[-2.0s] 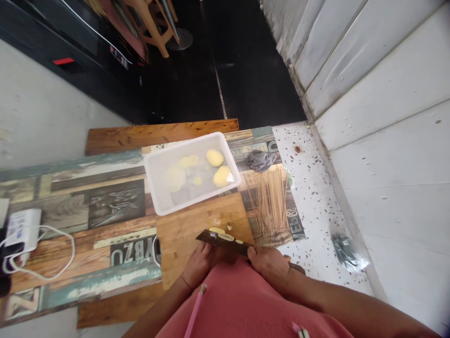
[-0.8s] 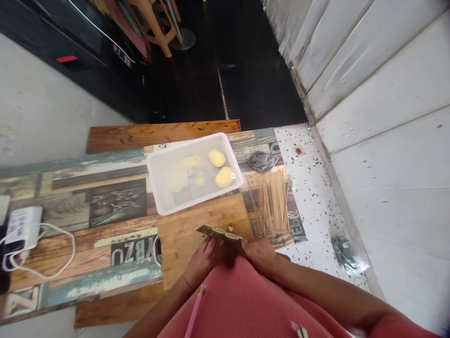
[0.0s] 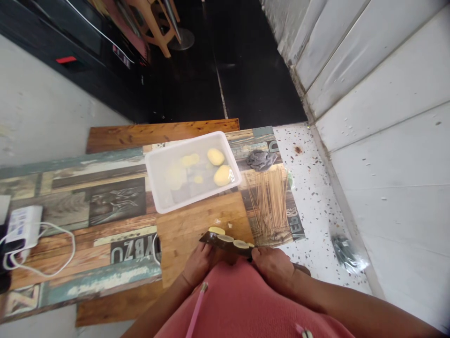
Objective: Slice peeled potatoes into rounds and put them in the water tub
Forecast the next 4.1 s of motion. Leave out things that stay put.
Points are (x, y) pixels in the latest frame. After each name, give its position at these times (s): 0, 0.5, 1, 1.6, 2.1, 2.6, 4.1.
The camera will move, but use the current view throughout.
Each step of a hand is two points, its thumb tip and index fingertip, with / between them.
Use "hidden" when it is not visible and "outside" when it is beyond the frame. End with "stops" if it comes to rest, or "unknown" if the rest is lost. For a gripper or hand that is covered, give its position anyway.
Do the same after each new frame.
cleaver with wooden handle: (238, 249) (235, 247) (227, 238) (226, 210) (221, 188) (227, 172) (214, 174)
cut peeled potato: (217, 231) (217, 230) (218, 231) (215, 238) stops
round potato slice: (225, 238) (223, 236) (218, 232) (213, 208) (203, 186) (178, 191) hidden
round potato slice: (240, 244) (239, 242) (232, 235) (232, 202) (220, 180) (231, 166) (210, 184)
left hand: (212, 251)/(218, 246) (212, 250)/(217, 244) (212, 249)/(222, 238) (205, 248)/(212, 237) (199, 204)/(201, 191) (180, 193)/(183, 192) (210, 193)/(210, 194)
right hand: (258, 258)/(257, 260) (255, 254)/(252, 255) (243, 242)/(242, 243) (250, 212)/(241, 204) (236, 190)/(230, 184) (244, 177)/(240, 173) (230, 177)/(230, 179)

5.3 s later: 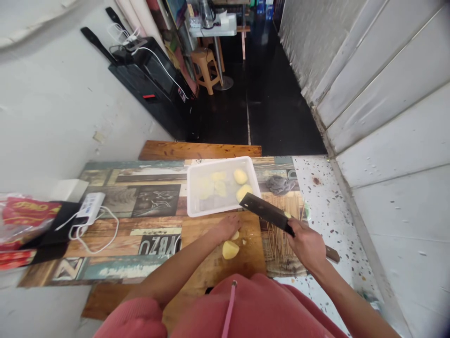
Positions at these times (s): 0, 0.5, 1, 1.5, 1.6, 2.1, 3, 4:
cleaver with wooden handle: (274, 216) (273, 237) (246, 263) (247, 264) (247, 263) (247, 262) (240, 253) (246, 262)
round potato slice: (235, 235) (225, 192) hidden hidden hidden hidden hidden hidden
left hand: (236, 231)/(238, 231) (218, 213)/(221, 203) (225, 267)/(229, 263) (224, 267)/(228, 264) (224, 267)/(228, 264) (225, 263)/(228, 260) (224, 263)/(235, 254) (224, 265)/(229, 261)
right hand: (291, 230)/(288, 225) (286, 252)/(282, 246) (269, 280)/(262, 273) (267, 281)/(262, 277) (267, 281)/(263, 278) (267, 279)/(264, 278) (258, 264)/(256, 264) (266, 277)/(263, 278)

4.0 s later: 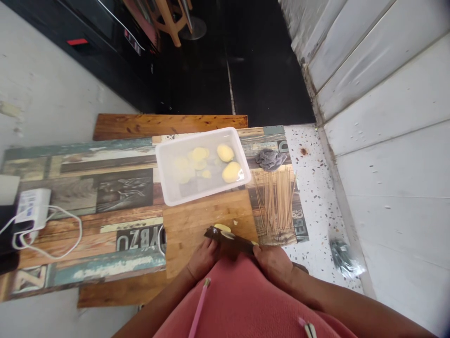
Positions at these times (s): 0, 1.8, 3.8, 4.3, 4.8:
cleaver with wooden handle: (239, 243) hidden (240, 242) (246, 249) (245, 248)
round potato slice: (228, 235) hidden (232, 234) (236, 242) (235, 241)
round potato slice: hidden hidden (232, 241) (238, 250) (238, 248)

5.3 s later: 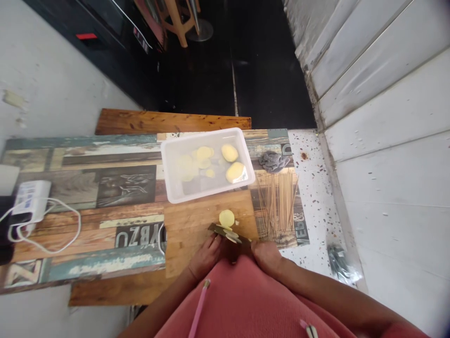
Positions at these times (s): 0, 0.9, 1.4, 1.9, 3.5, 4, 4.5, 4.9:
cleaver with wooden handle: (238, 239) (268, 225) (274, 210) (273, 210) hidden hidden (237, 167) (245, 212)
round potato slice: (231, 234) (261, 217) (263, 198) (263, 198) hidden hidden hidden hidden
round potato slice: (232, 238) (264, 225) (261, 212) (263, 207) hidden hidden hidden hidden
left hand: (218, 248)/(226, 238) (225, 225)/(227, 214) (219, 207)/(219, 204) (225, 215)/(224, 204) unknown
right hand: (258, 247)/(254, 250) (286, 238)/(283, 240) (289, 223)/(284, 212) (288, 223)/(281, 214) unknown

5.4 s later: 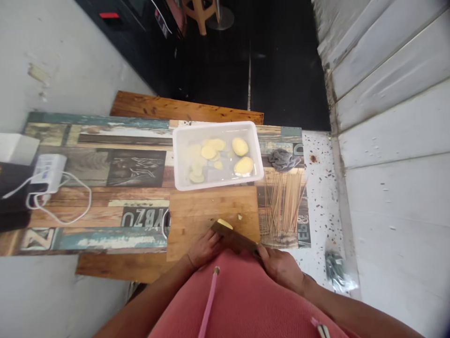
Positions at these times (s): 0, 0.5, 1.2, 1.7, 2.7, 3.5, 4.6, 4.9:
cleaver with wooden handle: (243, 242) (240, 245) (241, 244) (240, 243) (236, 235) (242, 246) stops
round potato slice: hidden hidden hidden hidden hidden (232, 234) (244, 244) (246, 247)
right hand: (265, 257)/(259, 250) (262, 260)/(257, 258) (262, 261)/(258, 260) (263, 261)/(259, 262) (254, 244)/(251, 243) (264, 261)/(260, 263) (264, 260)/(261, 263) (265, 263)/(260, 265)

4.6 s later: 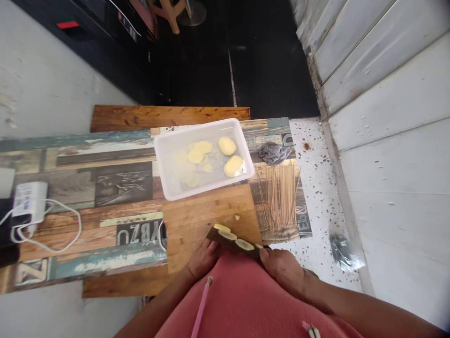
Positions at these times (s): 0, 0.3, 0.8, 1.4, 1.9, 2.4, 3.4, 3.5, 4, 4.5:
cleaver with wooden handle: (243, 247) (245, 248) (241, 243) (235, 232) (236, 190) (237, 167) (247, 163) (246, 163) (246, 173) (269, 178)
cut peeled potato: (222, 228) (222, 229) (223, 229) (220, 235) (217, 242) stops
round potato slice: (228, 236) (230, 237) (229, 235) (221, 227) (214, 191) (215, 196) hidden hidden hidden hidden
round potato slice: (245, 244) (247, 247) (246, 244) (241, 229) (236, 187) (239, 163) (246, 168) (246, 168) (233, 187) hidden
left hand: (218, 246)/(223, 241) (219, 247)/(223, 241) (217, 246)/(222, 240) (219, 248)/(225, 241) (216, 228)/(220, 213) (208, 198)/(212, 195) (218, 192)/(221, 191) (221, 189)/(222, 180) (223, 191)/(225, 192) (182, 169)/(184, 170)
right hand: (266, 257)/(263, 260) (268, 260)/(263, 262) (263, 255)/(260, 257) (256, 237)/(252, 233) (256, 194)/(249, 186) (258, 172)/(254, 169) (265, 173)/(263, 173) (265, 172)/(263, 173) (265, 180)/(263, 180) (285, 189)/(285, 185)

